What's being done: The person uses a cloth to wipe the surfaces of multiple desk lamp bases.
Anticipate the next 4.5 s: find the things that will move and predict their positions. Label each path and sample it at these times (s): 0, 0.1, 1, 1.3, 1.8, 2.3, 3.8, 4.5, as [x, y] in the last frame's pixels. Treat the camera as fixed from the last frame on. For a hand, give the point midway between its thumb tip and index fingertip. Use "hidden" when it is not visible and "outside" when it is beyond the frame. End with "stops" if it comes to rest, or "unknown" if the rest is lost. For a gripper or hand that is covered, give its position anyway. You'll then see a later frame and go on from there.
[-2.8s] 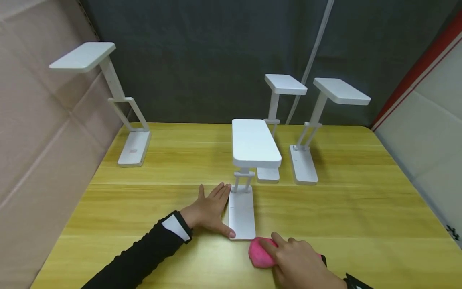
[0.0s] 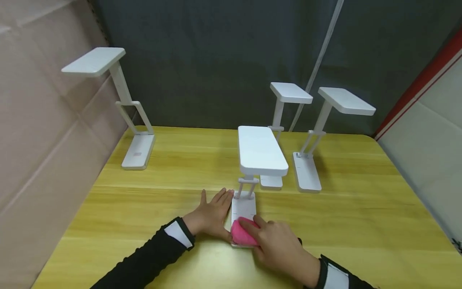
pink rolled cloth: [245, 233] [246, 237] [282, 246] [287, 246] [293, 249] [291, 252] [287, 257] [282, 255]
small white desk lamp: [249, 178] [249, 179] [243, 157] [242, 151] [240, 132] stops
large white desk lamp: [126, 101] [126, 101] [126, 101] [126, 101] [126, 101] [126, 101] [135, 122] [197, 168]
right hand: [250, 233] [252, 238] [288, 248] [293, 248] [298, 251] [295, 254] [292, 259] [288, 257]

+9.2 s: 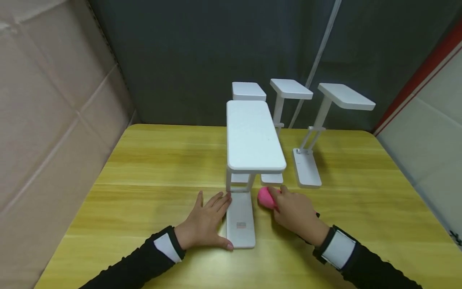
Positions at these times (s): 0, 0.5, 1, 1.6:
pink rolled cloth: hidden [259, 210] [267, 249] [258, 204]

